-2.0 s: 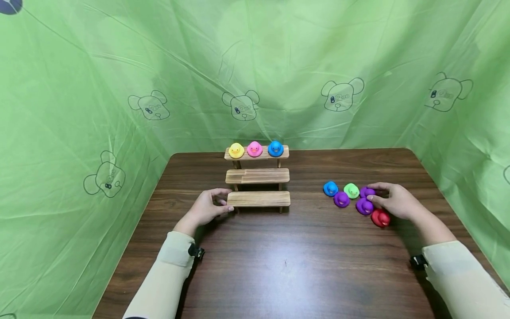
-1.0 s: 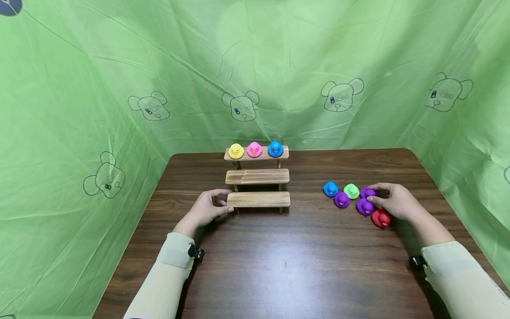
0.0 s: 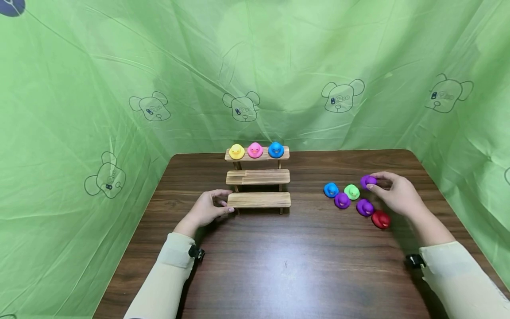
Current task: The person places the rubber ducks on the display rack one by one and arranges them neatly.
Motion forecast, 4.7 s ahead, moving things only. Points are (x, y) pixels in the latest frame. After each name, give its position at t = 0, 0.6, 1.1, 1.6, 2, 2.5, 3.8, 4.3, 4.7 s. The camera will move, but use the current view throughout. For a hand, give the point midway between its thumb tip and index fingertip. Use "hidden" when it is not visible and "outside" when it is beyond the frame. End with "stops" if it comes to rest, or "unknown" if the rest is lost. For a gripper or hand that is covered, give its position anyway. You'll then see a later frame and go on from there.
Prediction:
purple rubber duck: (368, 183) (349, 176) (329, 173) (305, 171) (289, 174) (275, 176) (249, 176) (239, 176) (236, 176)
right hand: (370, 182) (351, 176) (330, 172) (305, 170) (289, 174) (274, 175) (246, 176) (236, 175) (232, 174)

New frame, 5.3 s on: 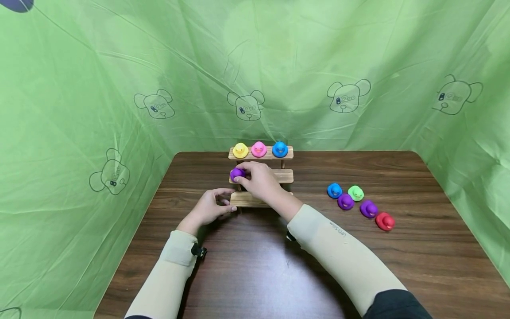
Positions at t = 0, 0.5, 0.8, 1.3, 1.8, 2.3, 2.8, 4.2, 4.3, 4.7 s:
right hand: (233, 173) (233, 174) (234, 174) (236, 173) (250, 171) (283, 166) (309, 166) (356, 176) (358, 178) (358, 185)

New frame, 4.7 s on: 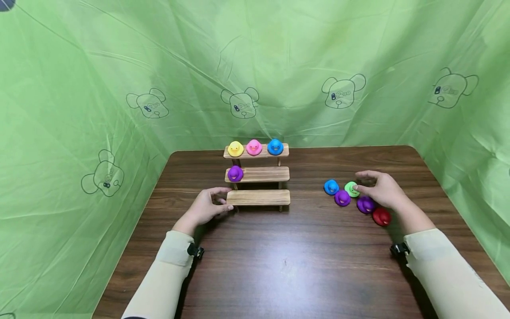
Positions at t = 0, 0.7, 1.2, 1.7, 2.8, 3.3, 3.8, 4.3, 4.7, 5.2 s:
light green rubber duck: (352, 189) (352, 189) (352, 188) (353, 183) (324, 170) (300, 171) (277, 173) (264, 173) (257, 173) (254, 172)
right hand: (355, 181) (352, 190) (353, 189) (354, 182) (326, 168) (301, 170) (277, 173) (262, 173) (255, 172) (251, 171)

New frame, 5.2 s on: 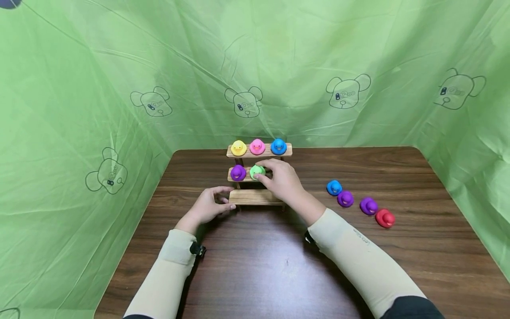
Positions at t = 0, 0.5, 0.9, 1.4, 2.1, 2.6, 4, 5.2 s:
right hand: (254, 170) (252, 171) (252, 170) (253, 170) (263, 171) (290, 176) (384, 215) (388, 216)

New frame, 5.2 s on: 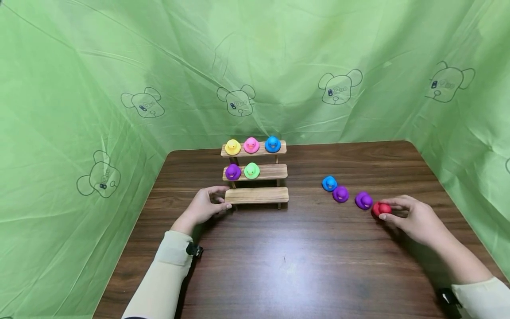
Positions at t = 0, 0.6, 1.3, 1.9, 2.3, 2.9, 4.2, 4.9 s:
red rubber duck: (381, 210) (359, 189) (326, 178) (302, 170) (290, 168) (276, 168) (271, 170) (271, 170)
right hand: (383, 211) (358, 191) (325, 179) (301, 171) (288, 168) (274, 169) (268, 171) (292, 172)

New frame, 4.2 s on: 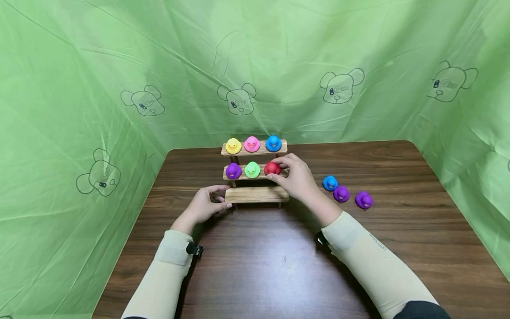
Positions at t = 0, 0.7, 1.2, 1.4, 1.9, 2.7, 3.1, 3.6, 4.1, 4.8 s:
purple rubber duck: (363, 200) (363, 200) (363, 200) (363, 200) (363, 200) (363, 200) (365, 201) (367, 196) (347, 193) (295, 193)
right hand: (269, 170) (293, 171) (319, 178) (330, 183) (359, 188) (367, 199) (364, 202) (367, 197) (346, 193) (292, 193)

